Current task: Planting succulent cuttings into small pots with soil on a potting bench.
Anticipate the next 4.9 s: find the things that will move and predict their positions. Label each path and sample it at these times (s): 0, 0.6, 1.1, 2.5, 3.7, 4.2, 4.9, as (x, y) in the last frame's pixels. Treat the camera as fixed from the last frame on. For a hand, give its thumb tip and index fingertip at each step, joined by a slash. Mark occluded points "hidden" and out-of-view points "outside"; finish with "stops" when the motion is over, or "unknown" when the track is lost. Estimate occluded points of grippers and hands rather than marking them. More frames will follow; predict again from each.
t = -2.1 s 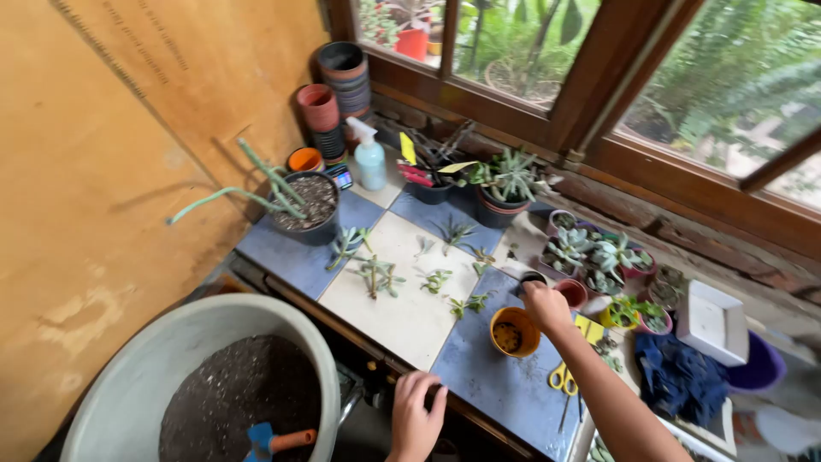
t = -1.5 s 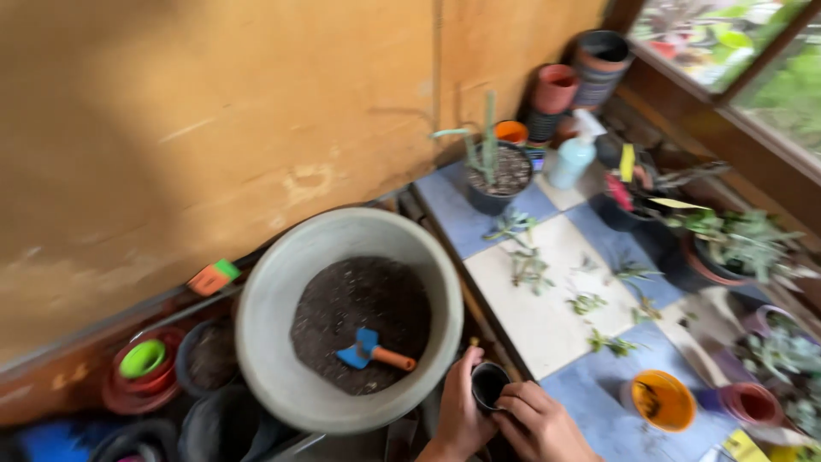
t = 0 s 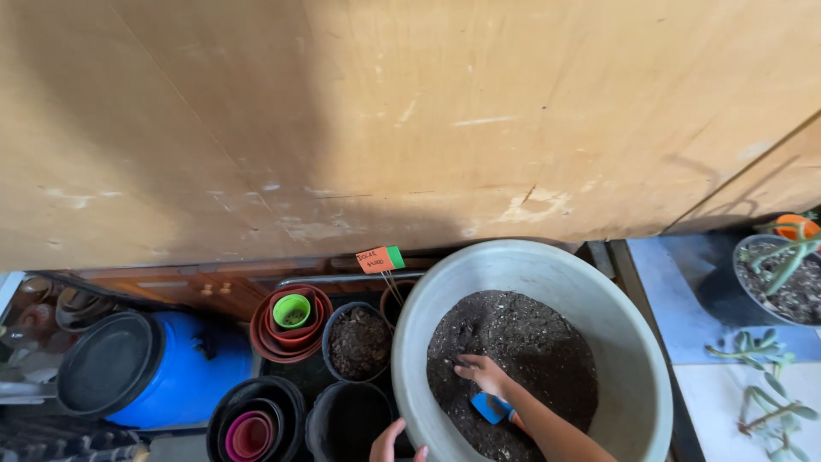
small black pot: (464, 364) (535, 337) (560, 362) (542, 333) (557, 335) outside outside
left hand: (425, 446)/(403, 419) (483, 414)/(471, 389) (537, 410)/(531, 384) (567, 351)/(538, 315) (586, 356)/(563, 318) outside outside
right hand: (454, 366)/(456, 354) (552, 328)/(548, 328) (577, 342)/(570, 354) (639, 386)/(628, 375) (673, 436)/(668, 446) outside outside

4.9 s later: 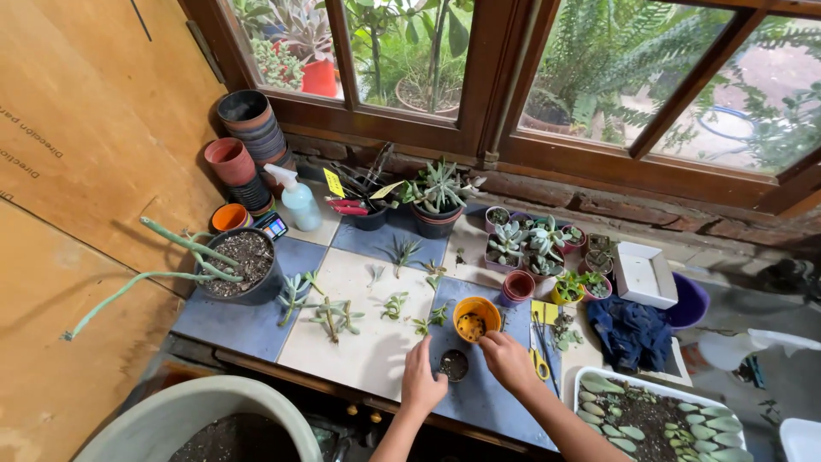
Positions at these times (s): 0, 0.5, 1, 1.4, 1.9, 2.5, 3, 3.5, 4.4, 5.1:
orange plastic pot: (476, 320) (487, 285) stops
leafy green succulent cutting: (437, 316) (446, 307) (457, 298) (477, 315) (487, 318) (453, 350) (444, 356) (452, 355) stops
left hand: (438, 374)/(430, 335) (449, 305)/(448, 297) (449, 292)/(449, 295) (454, 315)/(454, 314) (478, 348)/(475, 340) (443, 378)/(429, 352) (463, 386)/(447, 360) stops
right hand: (481, 346)/(480, 340) (493, 311)/(494, 290) (507, 342)/(508, 333) (467, 342)/(469, 327) (483, 335)/(490, 331) (469, 358)/(472, 357) (465, 358)/(461, 358) (460, 363)/(464, 360) (460, 362)/(461, 355) (460, 363)/(465, 353)

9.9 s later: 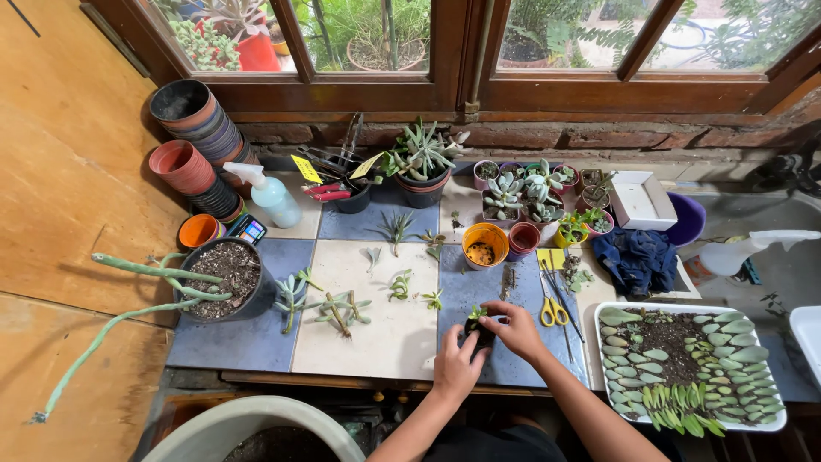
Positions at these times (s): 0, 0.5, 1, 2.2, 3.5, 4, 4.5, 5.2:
small green succulent cutting: (432, 299) (432, 299) (432, 299) (432, 299) (439, 292) (452, 291) (479, 300) (480, 322)
left hand: (486, 347)/(477, 331) (483, 346)/(477, 324) (483, 343)/(476, 327) (483, 347)/(468, 326) (431, 298)/(441, 278) (440, 288)/(444, 286) (469, 306)/(470, 303) (473, 318)/(475, 322)
right hand: (480, 319)/(478, 307) (484, 318)/(481, 311) (485, 327)/(478, 311) (488, 330)/(482, 314) (532, 324)/(526, 307) (514, 299)/(510, 297) (473, 309)/(482, 294) (479, 336)/(476, 321)

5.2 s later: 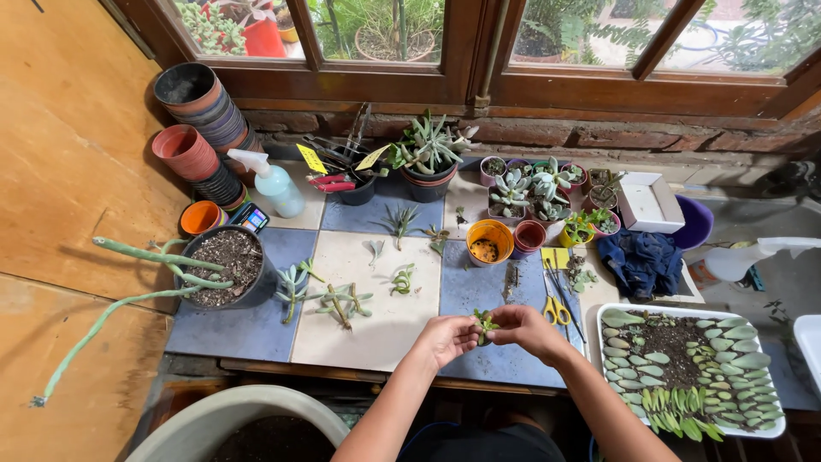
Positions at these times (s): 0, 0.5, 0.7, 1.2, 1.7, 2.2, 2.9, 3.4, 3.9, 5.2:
left hand: (477, 318)/(478, 322) (462, 323)/(465, 326) (466, 337)/(468, 339) (475, 340)/(475, 338) (480, 342)/(478, 341) (472, 338)/(467, 332) stops
right hand: (483, 337)/(480, 321) (490, 323)/(493, 326) (485, 325)/(488, 332) (482, 335)/(491, 335) (482, 336)/(489, 333) (484, 333)/(491, 332) (481, 332)/(487, 331) (481, 334)/(487, 331) (490, 332)/(496, 331) (485, 332)/(487, 333)

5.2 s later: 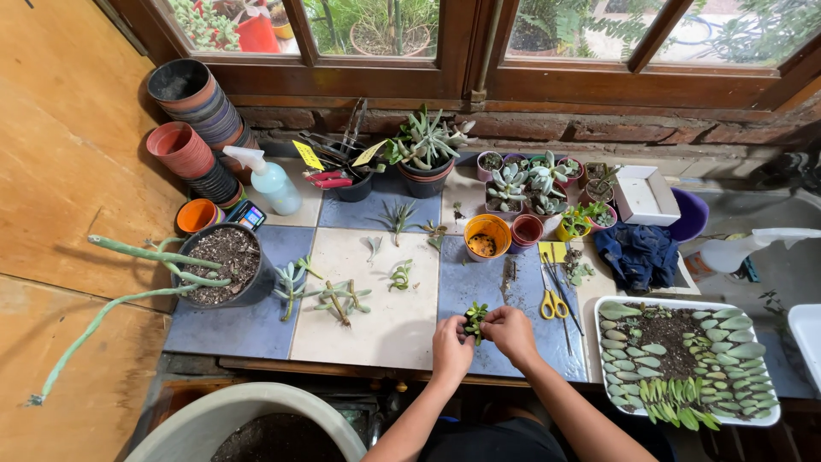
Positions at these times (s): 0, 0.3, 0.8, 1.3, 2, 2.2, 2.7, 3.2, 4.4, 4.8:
left hand: (470, 337)/(467, 320) (470, 338)/(467, 321) (477, 341)/(472, 329) (475, 341)/(467, 323) (481, 313)/(484, 304) (482, 313)/(485, 306) (478, 312)/(474, 299) (484, 314)/(476, 302) (480, 331)/(471, 318) (477, 338)/(471, 318)

